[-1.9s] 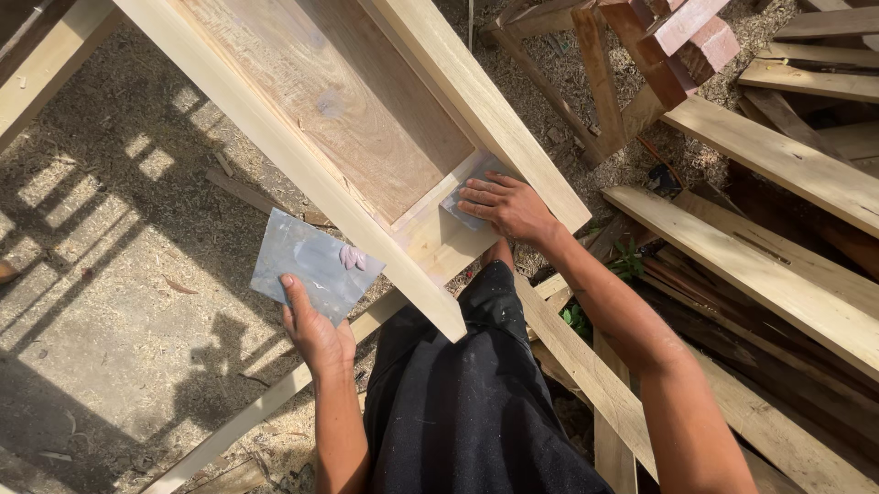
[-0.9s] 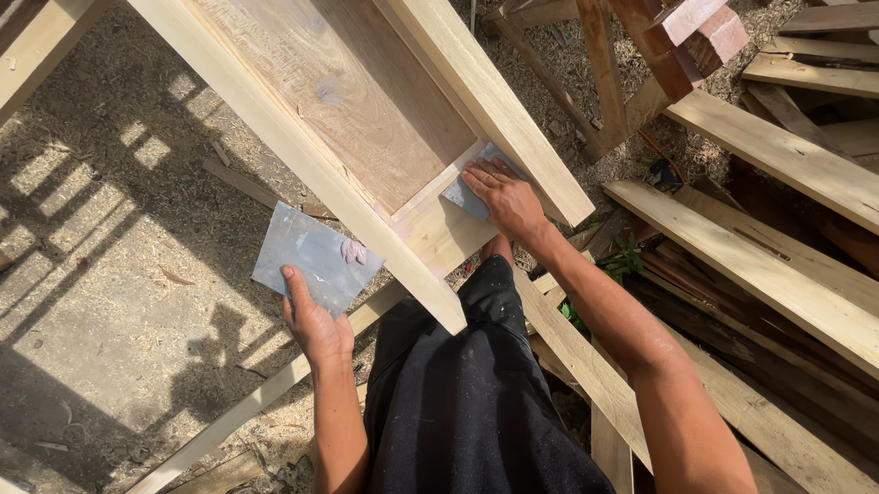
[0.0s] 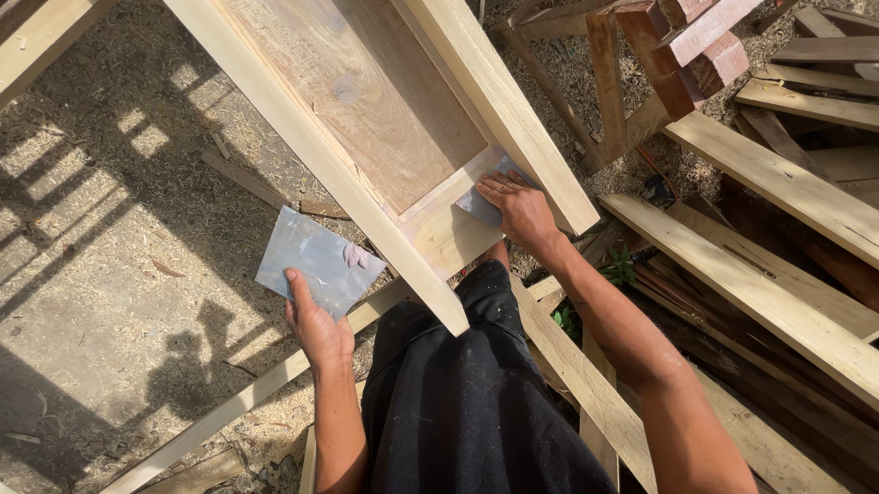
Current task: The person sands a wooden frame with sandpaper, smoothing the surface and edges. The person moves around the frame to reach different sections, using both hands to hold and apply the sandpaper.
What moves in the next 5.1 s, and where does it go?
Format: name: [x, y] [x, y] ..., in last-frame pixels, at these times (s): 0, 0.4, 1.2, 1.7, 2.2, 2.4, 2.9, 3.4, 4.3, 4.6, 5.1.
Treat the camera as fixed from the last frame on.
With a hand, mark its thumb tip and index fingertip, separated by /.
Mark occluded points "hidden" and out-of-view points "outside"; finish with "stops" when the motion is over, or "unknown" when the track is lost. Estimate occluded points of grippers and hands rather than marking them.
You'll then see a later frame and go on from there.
large metal plate with pink putty: [319, 263] [325, 260] [343, 252] [350, 251] [384, 237] [384, 241] [392, 241] [372, 259] [396, 197] [347, 198] [343, 233]
small metal putty scraper: [492, 192] [501, 206] [520, 228] [544, 265] [532, 292] [532, 300] [525, 334] [528, 246] [499, 266] [614, 206] [606, 184]
left hand: [288, 274]/[296, 265] [295, 270]/[303, 261] [314, 261]/[322, 248] [321, 261]/[330, 245] [348, 259]/[365, 225] [346, 267]/[379, 239] [355, 269]/[390, 246] [332, 296]/[363, 255] [368, 215]/[399, 229] [316, 211]/[344, 202] [317, 239]/[329, 219]
right hand: [505, 211]/[479, 184] [502, 223]/[489, 198] [517, 245]/[504, 221] [551, 278]/[531, 255] [523, 300]/[535, 289] [526, 306]/[539, 303] [522, 342]/[511, 314] [542, 249]/[520, 222] [537, 263]/[512, 261] [619, 221]/[627, 184] [615, 196]/[622, 155]

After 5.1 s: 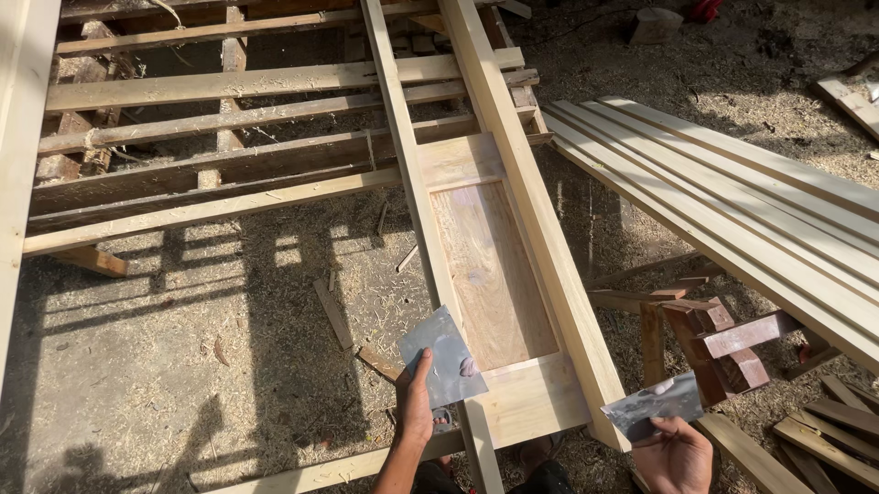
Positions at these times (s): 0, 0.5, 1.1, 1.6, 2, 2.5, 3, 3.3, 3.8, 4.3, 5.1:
large metal plate with pink putty: [441, 360] [442, 380] [535, 380] [501, 395] [494, 397] [386, 469] outside outside outside outside outside
small metal putty scraper: [654, 408] [652, 351] [754, 362] [706, 355] [707, 358] [737, 362] [739, 354] [746, 352] [730, 333] [689, 348] [586, 385]
left hand: [426, 353]/[433, 347] [430, 379]/[430, 370] [532, 387]/[519, 376] [492, 402]/[485, 386] [485, 405]/[479, 388] outside/[364, 469] outside outside outside outside outside
right hand: [661, 418]/[668, 391] [665, 359]/[658, 339] [767, 370]/[760, 341] [721, 364]/[712, 342] [721, 369]/[714, 349] [748, 372]/[737, 343] [753, 366]/[730, 334] [757, 363]/[740, 334] [738, 344]/[716, 316] [701, 359]/[674, 328] [590, 392]/[590, 376]

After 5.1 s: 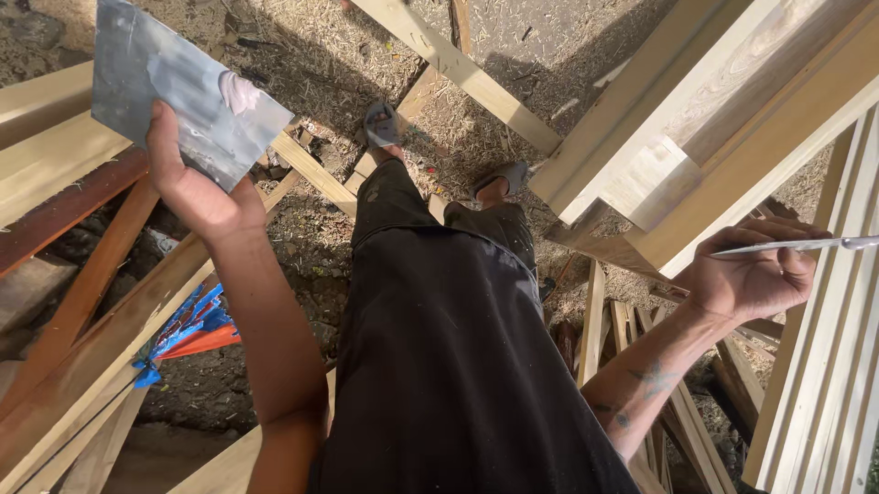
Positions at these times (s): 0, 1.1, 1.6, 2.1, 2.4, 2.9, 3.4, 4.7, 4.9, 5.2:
large metal plate with pink putty: [183, 93] [211, 129] [94, 184] outside outside outside hidden outside outside outside
small metal putty scraper: [794, 247] [721, 202] [542, 52] outside outside outside outside outside [298, 62] [468, 93]
left hand: [155, 117]/[164, 85] [182, 143]/[200, 135] [64, 201]/[70, 176] outside outside outside unknown
right hand: [784, 254]/[818, 248] [728, 217]/[749, 199] [557, 66]/[560, 25] outside outside outside outside outside [298, 73]/[335, 73] [476, 100]/[494, 88]

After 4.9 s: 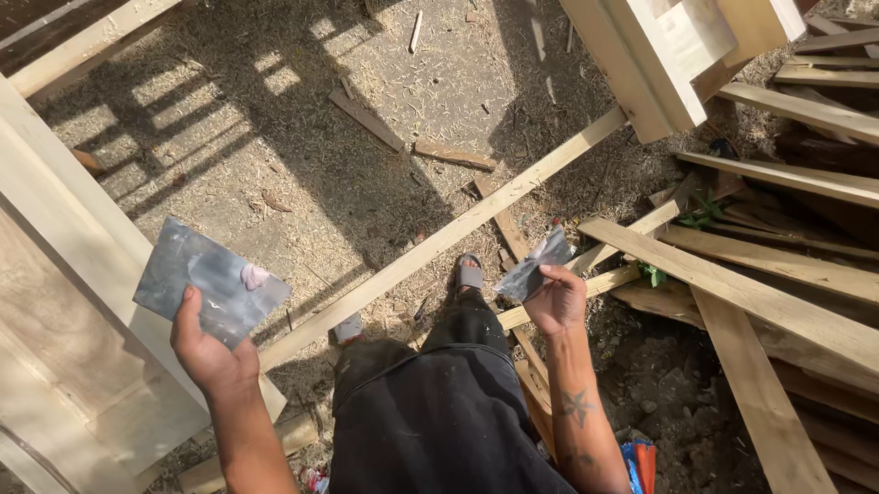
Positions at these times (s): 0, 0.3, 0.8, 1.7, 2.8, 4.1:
large metal plate with pink putty: [207, 284] [291, 320] [250, 436] outside outside outside
small metal putty scraper: [536, 266] [591, 166] [602, 167] [629, 64] outside outside
left hand: [190, 292]/[196, 267] [276, 331]/[271, 311] [240, 357]/[203, 317] outside outside outside
right hand: [545, 269]/[548, 248] [600, 162]/[594, 147] [616, 165]/[604, 144] [636, 77]/[642, 48] outside outside

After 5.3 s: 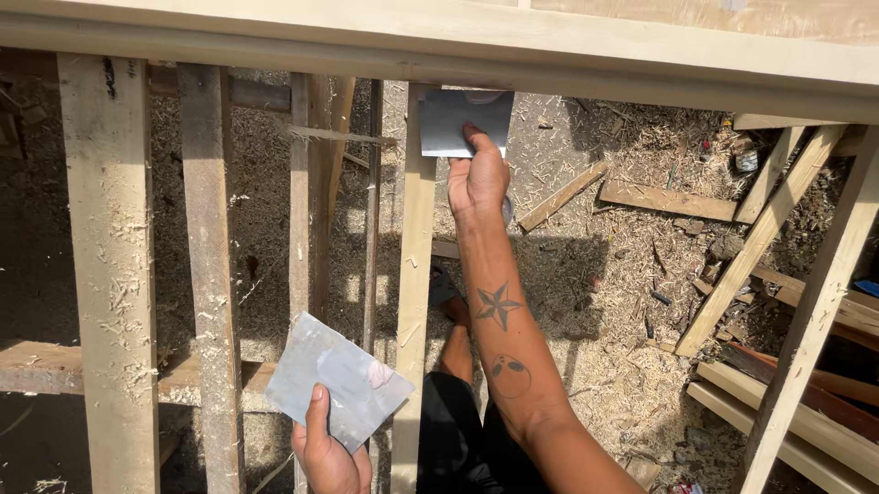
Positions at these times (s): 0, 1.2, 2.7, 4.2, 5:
large metal plate with pink putty: [336, 381] [345, 385] [317, 333] [306, 375] [307, 371]
small metal putty scraper: [466, 123] [404, 134] [461, 251] [464, 104] [464, 70]
left hand: [315, 386]/[320, 363] [321, 394]/[328, 373] [297, 353]/[302, 322] [288, 396]/[291, 367] [287, 388]/[296, 362]
right hand: [470, 130]/[473, 121] [407, 140]/[408, 134] [472, 262]/[473, 240] [477, 111]/[470, 106] [496, 63]/[503, 57]

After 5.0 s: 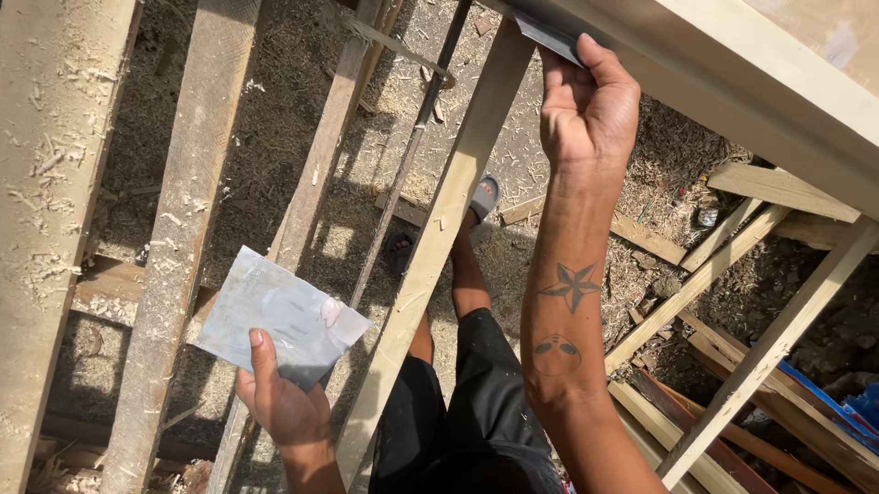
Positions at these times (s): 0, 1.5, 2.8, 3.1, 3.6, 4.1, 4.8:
large metal plate with pink putty: [280, 320] [267, 300] [72, 469] [311, 406] [481, 338] [541, 310] [864, 312]
small metal putty scraper: [552, 33] [351, 295] [585, 373] [716, 320] [769, 273] [817, 238] outside
left hand: [257, 336]/[266, 306] [246, 337]/[293, 353] [107, 440]/[144, 374] [275, 444]/[277, 358] [478, 372]/[421, 283] [552, 339]/[487, 263] outside/[762, 272]
right hand: [591, 37]/[599, 34] [375, 298]/[348, 306] [609, 372]/[585, 326] [757, 307]/[706, 248] [791, 272]/[755, 229] [845, 230]/[789, 190] outside

